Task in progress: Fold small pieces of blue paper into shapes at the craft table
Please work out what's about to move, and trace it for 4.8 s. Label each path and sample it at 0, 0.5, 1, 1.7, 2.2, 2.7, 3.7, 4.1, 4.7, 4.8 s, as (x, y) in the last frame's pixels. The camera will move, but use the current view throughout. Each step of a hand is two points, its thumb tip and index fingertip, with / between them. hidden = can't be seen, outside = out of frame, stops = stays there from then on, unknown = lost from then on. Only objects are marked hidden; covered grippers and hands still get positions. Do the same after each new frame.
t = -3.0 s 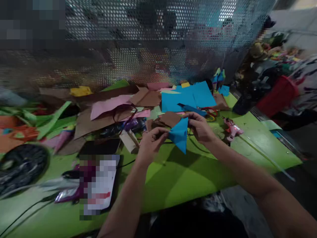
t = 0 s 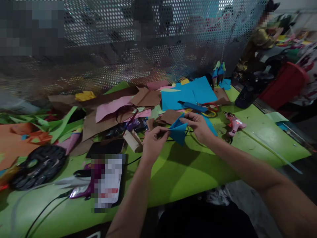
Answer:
small folded blue paper: (178, 131) (173, 126) (176, 127) (176, 126) (176, 128) (176, 129) (174, 130) (172, 133) (176, 132) (176, 131)
left hand: (170, 132)/(170, 132) (164, 130)/(165, 128) (168, 129)/(166, 124) (166, 128)/(166, 128) (170, 129)/(171, 129) (169, 130)/(170, 132) (172, 130)/(173, 130) (168, 133)/(170, 133) (172, 132)/(167, 140) (171, 130)/(167, 140)
right hand: (180, 119)/(182, 121) (179, 126)/(177, 108) (178, 122)/(184, 123) (178, 122)/(183, 123) (176, 124)/(183, 124) (178, 122)/(183, 121) (179, 121)/(182, 118) (175, 129)/(176, 128) (175, 127)/(177, 129) (175, 126)/(178, 128)

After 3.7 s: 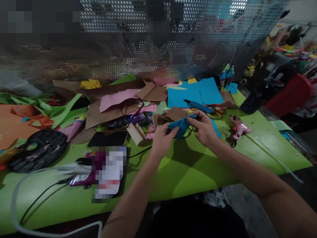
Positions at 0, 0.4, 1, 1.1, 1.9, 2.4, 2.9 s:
small folded blue paper: (181, 127) (178, 130) (182, 129) (183, 128) (183, 126) (179, 133) (184, 124)
left hand: (179, 127)/(179, 127) (174, 130)/(176, 130) (178, 129)/(172, 137) (177, 127)/(172, 136) (174, 127)/(173, 133) (176, 128)/(177, 131) (170, 131)/(172, 128)
right hand: (188, 118)/(190, 116) (182, 126)/(182, 125) (182, 124)/(184, 127) (183, 123)/(185, 125) (186, 119)/(189, 121) (182, 126)/(185, 127) (189, 117)/(191, 119)

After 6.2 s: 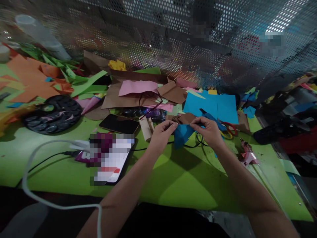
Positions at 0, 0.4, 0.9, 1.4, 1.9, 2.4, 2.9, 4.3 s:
small folded blue paper: (182, 134) (181, 122) (185, 120) (189, 124) (191, 125) (188, 127) (186, 128) (188, 131)
left hand: (178, 123)/(176, 129) (173, 120)/(171, 123) (180, 124)/(178, 126) (182, 126)/(180, 132) (183, 125)/(182, 128) (181, 124)/(181, 127) (183, 127)/(179, 128) (184, 128)/(182, 131)
right hand: (190, 124)/(192, 126) (194, 121)/(195, 113) (189, 124)/(193, 127) (189, 125)/(191, 118) (191, 123)/(192, 120) (188, 125)/(188, 124) (187, 126)/(185, 127) (191, 124)/(189, 123)

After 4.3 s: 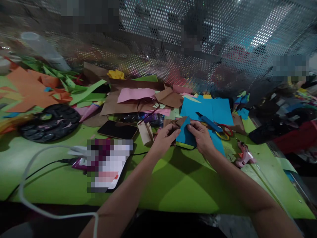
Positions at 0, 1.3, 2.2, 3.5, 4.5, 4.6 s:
small folded blue paper: (185, 133) (186, 132) (184, 126) (169, 120) stops
left hand: (181, 130)/(179, 133) (182, 133)/(175, 140) (180, 129)/(175, 137) (170, 122)/(167, 129) stops

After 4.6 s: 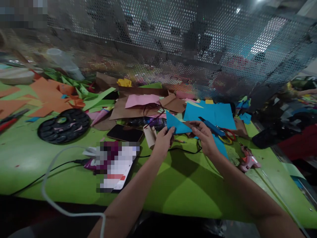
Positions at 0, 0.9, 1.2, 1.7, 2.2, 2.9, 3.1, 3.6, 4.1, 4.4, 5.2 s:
small folded blue paper: (175, 124) (174, 124) (176, 126) (177, 125) (181, 129) (188, 130) (187, 128) (191, 126) (192, 126) (194, 133) (193, 131)
blue utility knife: (212, 126) (212, 126) (210, 124) (196, 121) stops
left hand: (176, 127)/(173, 133) (174, 125)/(170, 131) (174, 126)/(171, 133) (175, 126)/(173, 132) (177, 128)/(176, 134) (185, 134)/(180, 138) (185, 134)/(181, 138) (187, 134)/(184, 143) (186, 136)/(183, 144) (187, 139)/(183, 145) (185, 132)/(183, 142)
right hand: (191, 129)/(190, 124) (202, 136)/(200, 133) (214, 129)/(215, 123) (215, 123)/(215, 118) (223, 130)/(223, 124) (190, 138)/(187, 135) (189, 137)/(188, 134) (189, 132)/(196, 135) (190, 132)/(196, 130) (192, 130)/(194, 130) (197, 128)/(198, 128)

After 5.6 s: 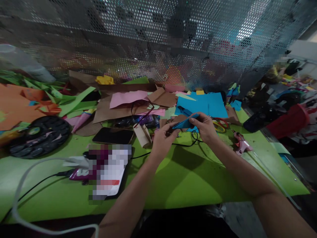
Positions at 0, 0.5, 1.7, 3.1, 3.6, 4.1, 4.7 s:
small folded blue paper: (184, 123) (183, 123) (184, 129) (187, 131) (184, 125) (184, 125) (191, 132)
left hand: (179, 130)/(179, 124) (176, 128)/(176, 125) (180, 131)/(178, 138) (182, 133)/(176, 141) (179, 131)/(175, 138) (178, 129)/(175, 137) (186, 137)/(182, 142)
right hand: (189, 119)/(190, 119) (188, 121)/(190, 120) (182, 126)/(186, 127) (183, 125)/(185, 128) (180, 132)/(185, 136) (190, 125)/(195, 129) (187, 131)/(190, 132)

